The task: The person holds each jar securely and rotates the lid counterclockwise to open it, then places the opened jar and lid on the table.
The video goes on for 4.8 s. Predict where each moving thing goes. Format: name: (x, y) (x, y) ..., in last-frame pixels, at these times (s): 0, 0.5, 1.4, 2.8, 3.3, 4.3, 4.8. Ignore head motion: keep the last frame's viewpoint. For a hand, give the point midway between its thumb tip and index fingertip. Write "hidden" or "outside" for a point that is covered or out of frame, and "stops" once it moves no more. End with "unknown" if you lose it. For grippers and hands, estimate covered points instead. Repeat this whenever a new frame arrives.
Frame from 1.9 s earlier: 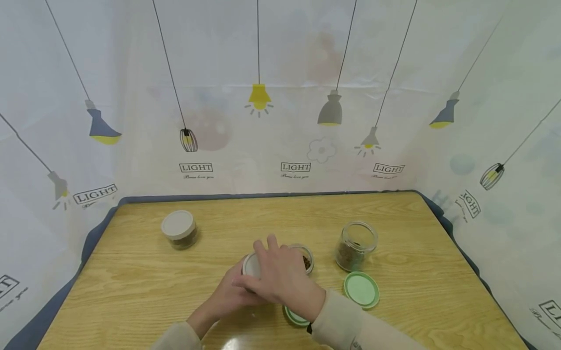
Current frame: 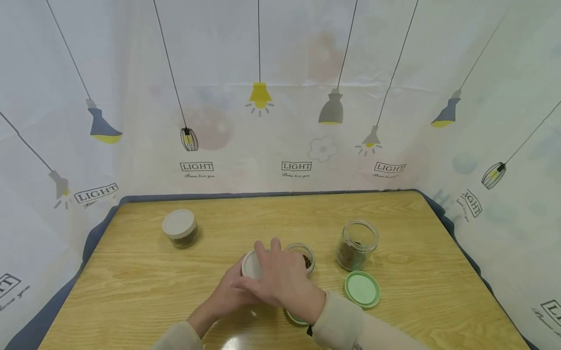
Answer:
white jar lid: (252, 265) (250, 268) (253, 269) (252, 272) (252, 271) (265, 251) (273, 250)
right hand: (250, 258) (251, 263) (244, 258) (250, 267) (250, 265) (259, 245) (264, 243)

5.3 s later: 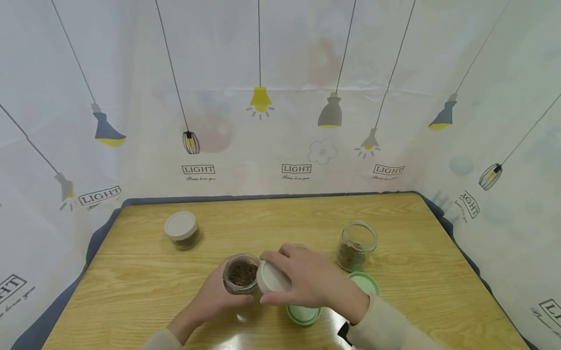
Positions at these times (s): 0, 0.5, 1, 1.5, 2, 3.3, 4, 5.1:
clear jar of dark brown bits: (241, 276) (235, 272) (232, 270) (235, 268) (235, 268) (238, 267) (252, 268) (259, 272)
white jar lid: (273, 279) (266, 307) (266, 316) (259, 317) (258, 315) (262, 312) stops
left hand: (253, 271) (246, 268) (243, 266) (245, 264) (245, 264) (248, 263) (261, 264) (267, 267)
right hand: (263, 270) (257, 303) (260, 309) (256, 310) (262, 307) (269, 296) (279, 295) (280, 297)

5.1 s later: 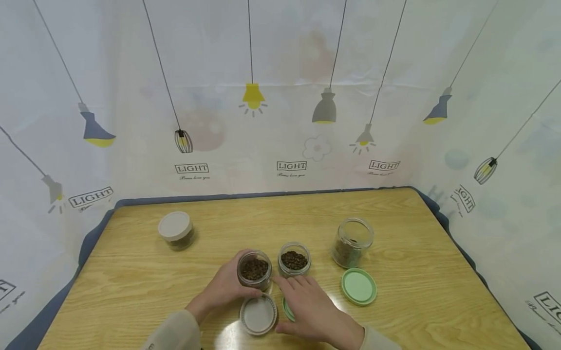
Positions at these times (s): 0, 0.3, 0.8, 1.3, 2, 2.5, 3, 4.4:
left hand: (262, 266) (259, 265) (246, 265) (229, 248) (180, 224) (176, 231) (182, 230) (188, 230)
right hand: (276, 296) (274, 296) (275, 290) (277, 274) (276, 266) (271, 260) (267, 259) (267, 257)

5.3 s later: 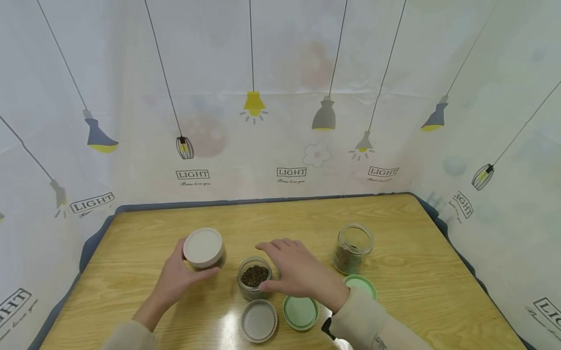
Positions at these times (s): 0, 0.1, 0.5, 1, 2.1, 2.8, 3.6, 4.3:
white jar lid: (202, 247) (204, 249) (210, 253) (211, 254) (205, 260) (205, 263) (206, 268) (204, 272)
left hand: (214, 249) (215, 251) (219, 254) (221, 256) (219, 258) (220, 262) (219, 269) (219, 270)
right hand: (259, 261) (256, 261) (240, 258) (220, 252) (209, 255) (209, 261) (206, 268) (203, 263)

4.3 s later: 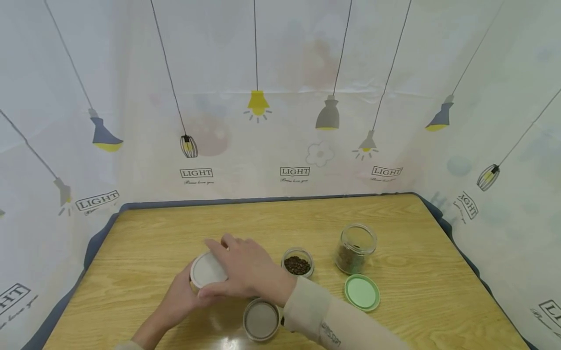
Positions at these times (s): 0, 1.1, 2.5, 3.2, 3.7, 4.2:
white jar lid: (208, 270) (213, 282) (226, 285) (234, 290) (235, 293) (233, 289)
left hand: (222, 269) (230, 280) (243, 287) (251, 288) stops
right hand: (206, 261) (216, 278) (227, 277) (234, 283) (230, 288) (230, 281)

